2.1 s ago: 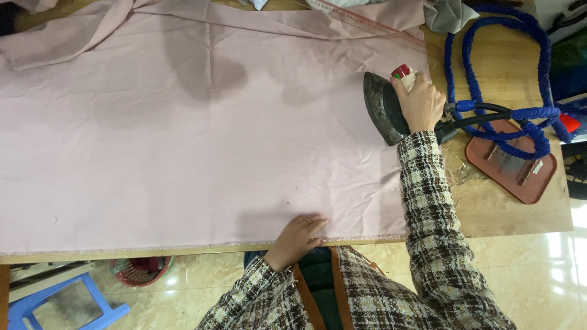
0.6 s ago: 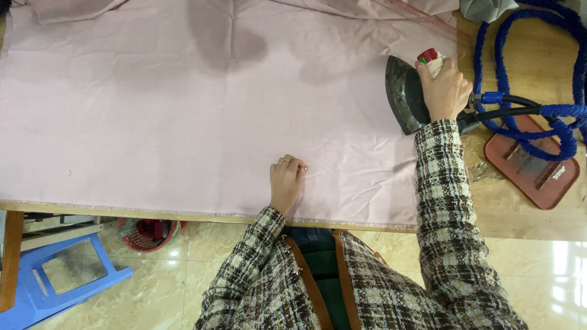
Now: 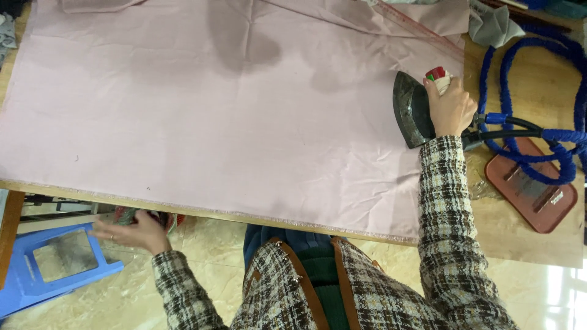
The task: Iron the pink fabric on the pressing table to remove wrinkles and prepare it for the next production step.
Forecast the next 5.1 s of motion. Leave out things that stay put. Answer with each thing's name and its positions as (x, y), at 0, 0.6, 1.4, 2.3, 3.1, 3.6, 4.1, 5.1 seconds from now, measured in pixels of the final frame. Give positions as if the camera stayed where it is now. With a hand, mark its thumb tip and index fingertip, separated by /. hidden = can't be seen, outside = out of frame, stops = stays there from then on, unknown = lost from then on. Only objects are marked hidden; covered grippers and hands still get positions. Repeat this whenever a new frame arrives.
left hand: (137, 216)/(97, 214) (295, 185)/(286, 164) (320, 207)/(322, 180) stops

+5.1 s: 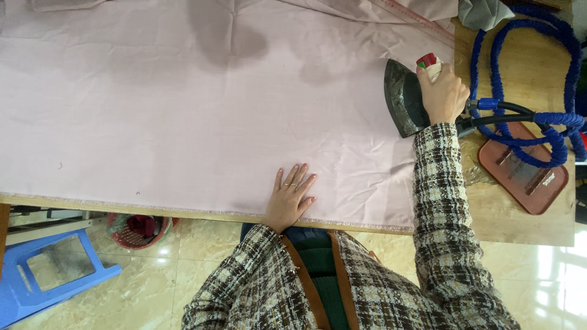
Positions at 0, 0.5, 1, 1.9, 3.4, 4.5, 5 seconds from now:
black steam iron with red handle: (415, 97) (415, 97) (415, 97) (408, 122) (345, 105) (335, 97) (335, 97)
blue wrapped steam hose: (546, 116) (546, 116) (546, 116) (542, 142) (494, 84) (479, 88) (479, 88)
left hand: (316, 198)/(317, 176) (316, 199)/(318, 176) (316, 199)/(317, 176) (316, 197)/(318, 174) (313, 206)/(318, 179) (303, 201)/(303, 173) (305, 204)/(309, 176)
right hand: (418, 69)/(439, 76) (418, 70)/(440, 75) (417, 70)/(440, 75) (408, 100)/(431, 99) (326, 88)/(347, 78) (292, 123)/(301, 94) (402, 175)/(416, 158)

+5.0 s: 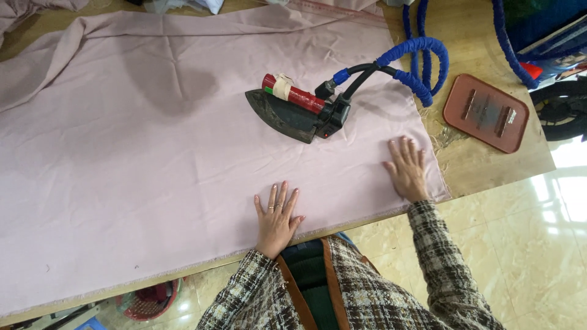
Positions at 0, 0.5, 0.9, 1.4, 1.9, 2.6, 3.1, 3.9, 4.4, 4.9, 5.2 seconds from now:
black steam iron with red handle: (296, 109) (296, 109) (296, 109) (295, 108) (289, 136) (242, 116) (239, 110) stops
blue wrapped steam hose: (424, 60) (424, 60) (424, 60) (424, 60) (396, 57) (342, 49) (338, 46) (374, 50) outside outside outside
left hand: (304, 217)/(298, 189) (293, 213)/(285, 187) (241, 214)/(214, 199) (262, 226)/(246, 209) (260, 225)/(250, 215) (255, 227)/(249, 219) stops
right hand: (383, 158)/(389, 138) (402, 150)/(414, 133) (361, 132)/(368, 108) (272, 95)/(289, 76) (266, 137)/(274, 116) (209, 115)/(220, 90) (206, 107)/(215, 82) (365, 72)/(373, 69) outside outside outside

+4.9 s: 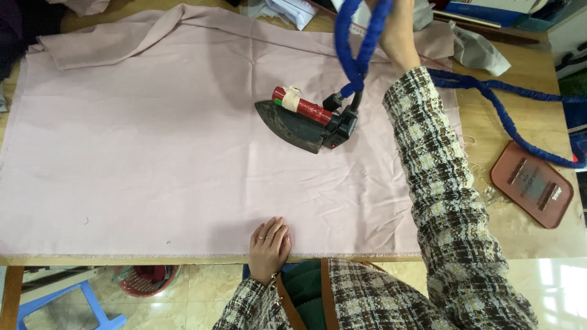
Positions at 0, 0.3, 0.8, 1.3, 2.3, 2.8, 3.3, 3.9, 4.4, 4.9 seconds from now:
black steam iron with red handle: (305, 121) (305, 121) (305, 121) (302, 117) (281, 150) (260, 155) stops
blue wrapped steam hose: (385, 32) (391, 36) (378, 56) (378, 56) (348, 66) (326, 70) stops
left hand: (287, 235)/(287, 227) (286, 235)/(287, 226) (287, 233)/(286, 226) (287, 232)/(276, 215) (185, 230)/(156, 229) (108, 216)/(92, 220) (140, 226)/(136, 229) (173, 237)/(173, 239) (170, 237)/(167, 239) (56, 291)/(19, 303)
right hand: (372, 12)/outside (359, 27)/outside (387, 94)/(384, 92) (287, 114)/(291, 87) (252, 140)/(258, 118) (229, 145)/(236, 123) stops

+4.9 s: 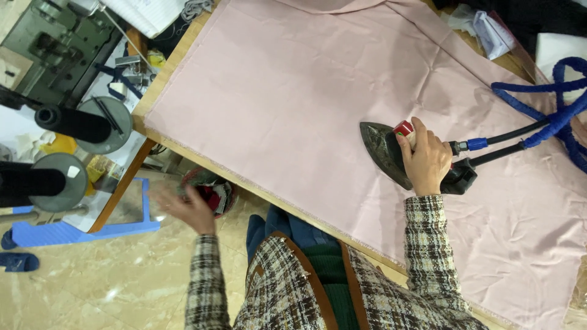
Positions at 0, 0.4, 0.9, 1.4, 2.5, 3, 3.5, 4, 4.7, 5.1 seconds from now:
black steam iron with red handle: (410, 158) (410, 157) (413, 144) (415, 134) stops
blue wrapped steam hose: (555, 116) (566, 109) (568, 102) (565, 92) stops
left hand: (188, 184)/(164, 180) (319, 191)/(320, 183) (332, 199)/(332, 174) (330, 196)/(330, 177) (199, 174)/(198, 175) (171, 190)/(166, 199) (268, 166)/(254, 147) (362, 191)/(365, 163) stops
right hand: (397, 135)/(415, 120) (396, 136)/(414, 121) (399, 122)/(418, 108) (401, 111)/(420, 97) stops

